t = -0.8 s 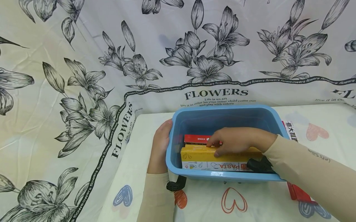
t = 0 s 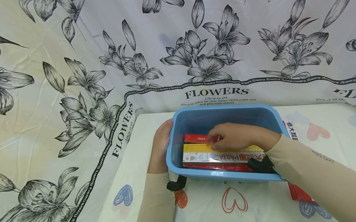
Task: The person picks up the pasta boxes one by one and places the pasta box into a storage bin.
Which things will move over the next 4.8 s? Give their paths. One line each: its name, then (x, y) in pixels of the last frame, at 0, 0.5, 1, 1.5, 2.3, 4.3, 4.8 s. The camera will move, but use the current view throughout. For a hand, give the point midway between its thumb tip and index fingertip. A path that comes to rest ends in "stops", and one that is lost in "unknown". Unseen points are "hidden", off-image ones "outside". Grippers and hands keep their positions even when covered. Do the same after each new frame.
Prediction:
right hand: (206, 149) (206, 147) (208, 140) (213, 126) (236, 99) (309, 116) (317, 114)

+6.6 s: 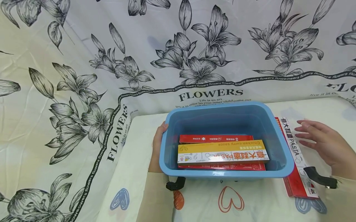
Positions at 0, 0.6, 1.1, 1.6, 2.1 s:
right hand: (294, 122) (293, 130) (293, 134) unknown

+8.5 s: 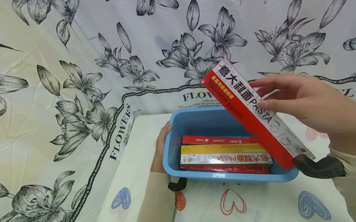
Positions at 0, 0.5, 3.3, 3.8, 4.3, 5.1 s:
red and white tomato sauce pasta box: (257, 113) (244, 117) (225, 142) (226, 140) (225, 140) (228, 138)
right hand: (254, 93) (236, 99) (209, 134) (209, 132) (211, 128) (212, 114)

